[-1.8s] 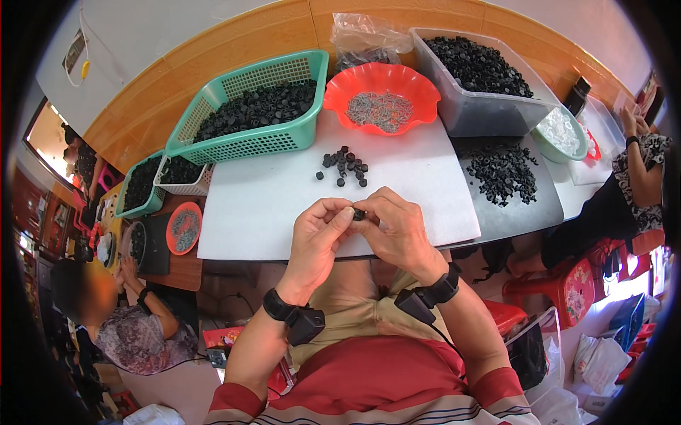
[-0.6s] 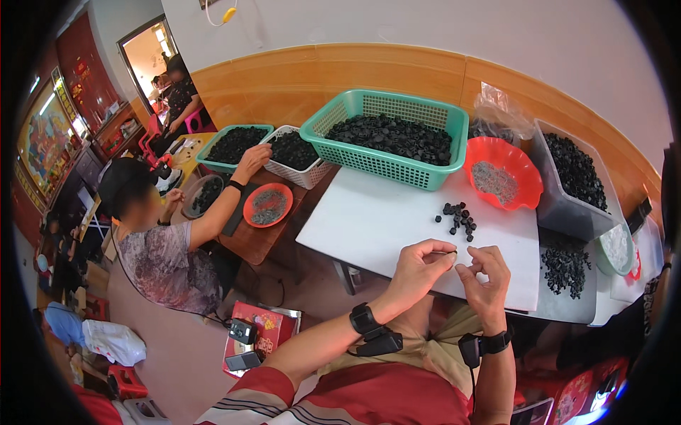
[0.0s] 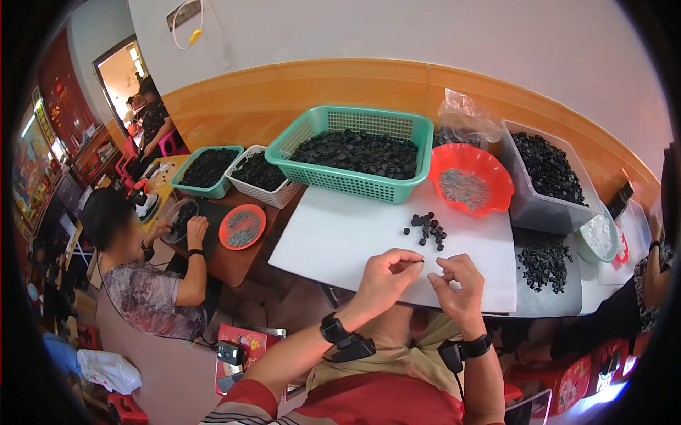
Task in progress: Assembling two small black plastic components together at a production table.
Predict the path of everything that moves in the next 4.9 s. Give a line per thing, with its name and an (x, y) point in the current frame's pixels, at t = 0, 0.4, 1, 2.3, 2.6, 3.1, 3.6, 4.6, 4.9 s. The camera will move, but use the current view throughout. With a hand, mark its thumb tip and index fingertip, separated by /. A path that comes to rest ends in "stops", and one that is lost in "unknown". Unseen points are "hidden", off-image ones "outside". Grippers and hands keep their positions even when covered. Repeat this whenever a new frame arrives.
left hand: (421, 267)/(421, 260) (356, 146)/(352, 136) (352, 158)/(353, 152) (410, 231)/(409, 215) (412, 244)/(413, 224) (413, 233)/(412, 218) (409, 206)/(409, 202) (415, 217)/(416, 210) (414, 219)/(414, 212)
right hand: (431, 277)/(439, 262) (429, 277)/(436, 263) (427, 280)/(432, 267) (433, 272)/(435, 262) (440, 262)/(444, 252) (435, 258)/(444, 241) (353, 326)/(363, 295) (353, 318)/(370, 293) (362, 318)/(378, 288)

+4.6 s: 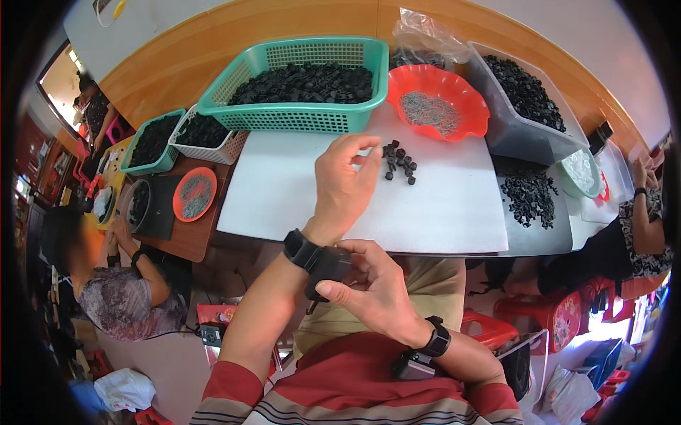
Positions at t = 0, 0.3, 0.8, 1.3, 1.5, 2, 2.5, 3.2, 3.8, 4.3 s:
small bunch of black plastic caps: (399, 160) (399, 160) (399, 160) (394, 159) (387, 160) (375, 164) (395, 175) (398, 176) (403, 178) (408, 177)
left hand: (378, 148)/(379, 140) (378, 151)/(376, 143) (377, 148)/(373, 141) (382, 156)/(378, 136) (371, 144)/(365, 127) (368, 137)/(361, 131) (375, 142)/(369, 135) (382, 150)/(375, 143) stops
right hand: (322, 283)/(337, 247) (333, 281)/(347, 240) (337, 277)/(344, 247) (414, 183)/(419, 164) (385, 178)/(390, 147) (379, 175)/(376, 162) (399, 184)/(398, 174) (400, 184)/(398, 176) (401, 185)/(398, 171) (402, 187)/(402, 164)

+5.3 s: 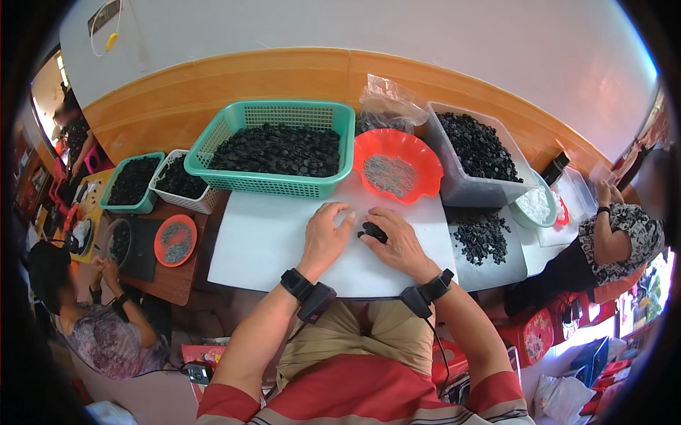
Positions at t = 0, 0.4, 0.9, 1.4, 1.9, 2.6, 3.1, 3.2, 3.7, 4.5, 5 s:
small black plastic cap: (360, 234) (360, 234) (360, 234) (360, 234) (359, 232) (359, 229) (364, 232) (365, 233) (368, 236) (359, 243) (353, 248)
thin metal pin: hidden hidden hidden hidden (400, 172) (409, 176) (373, 233) (372, 233) (373, 235) stops
left hand: (353, 216)/(347, 208) (354, 216)/(347, 208) (355, 219)/(348, 212) (355, 220)/(349, 211) (360, 237)/(358, 228) (359, 235)/(358, 224) (363, 239)/(364, 222) (364, 241)/(366, 222) (365, 245)/(369, 226) (367, 245)/(368, 232) (366, 246)/(366, 234)
right hand: (366, 240)/(369, 220) (397, 196)/(400, 184) (398, 187)/(392, 181) (393, 184)/(397, 182) (406, 175)/(403, 169) (416, 178)/(415, 175) (378, 236)/(378, 234) (376, 235)/(377, 233) (376, 238)/(375, 235) stops

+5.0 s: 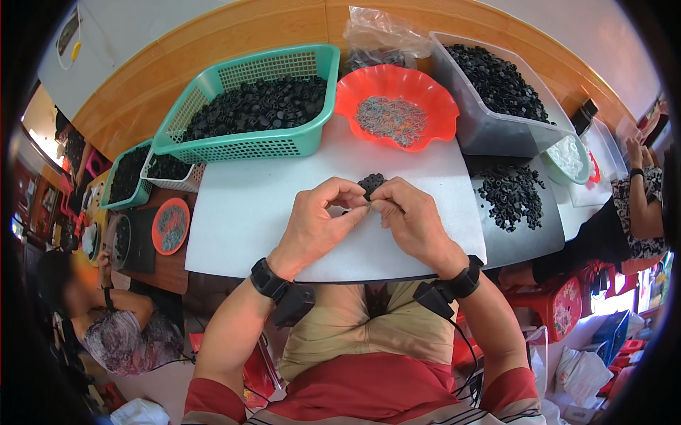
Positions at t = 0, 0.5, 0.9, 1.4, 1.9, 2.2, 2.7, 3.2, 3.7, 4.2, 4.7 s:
left hand: (362, 211)/(361, 196) (366, 212)/(362, 201) (368, 212)/(365, 201) (367, 208)/(365, 196) (356, 200)/(353, 191) (358, 200)/(355, 189) (363, 204)/(361, 190) (358, 207)/(359, 187) (355, 201)/(360, 189) (346, 219)/(343, 200) (342, 223)/(342, 209)
right hand: (376, 206)/(376, 200) (377, 205)/(379, 201) (378, 206)/(380, 203) (382, 201)/(383, 192) (414, 167)/(414, 157) (406, 148)/(402, 137) (373, 200)/(371, 194) (368, 213)/(363, 199) (368, 211)/(366, 196) (376, 211)/(377, 201) (370, 218)/(369, 212)

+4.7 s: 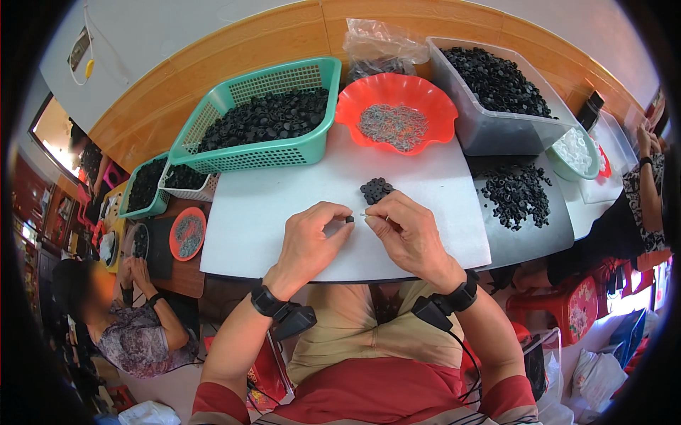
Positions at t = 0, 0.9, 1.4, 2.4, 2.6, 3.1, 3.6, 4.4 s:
small black plastic cap: (349, 219) (359, 218) (362, 220) (368, 221) stops
left hand: (347, 226)/(346, 213) (347, 219)/(356, 213) (350, 220)/(358, 213) (354, 219)/(358, 221) (352, 218)/(357, 223) (353, 217)/(359, 214) stops
right hand: (372, 220)/(371, 215) (372, 224)/(371, 217) (370, 225)/(369, 219) (367, 237)/(367, 212) (368, 235)/(369, 210) (372, 227)/(365, 208) stops

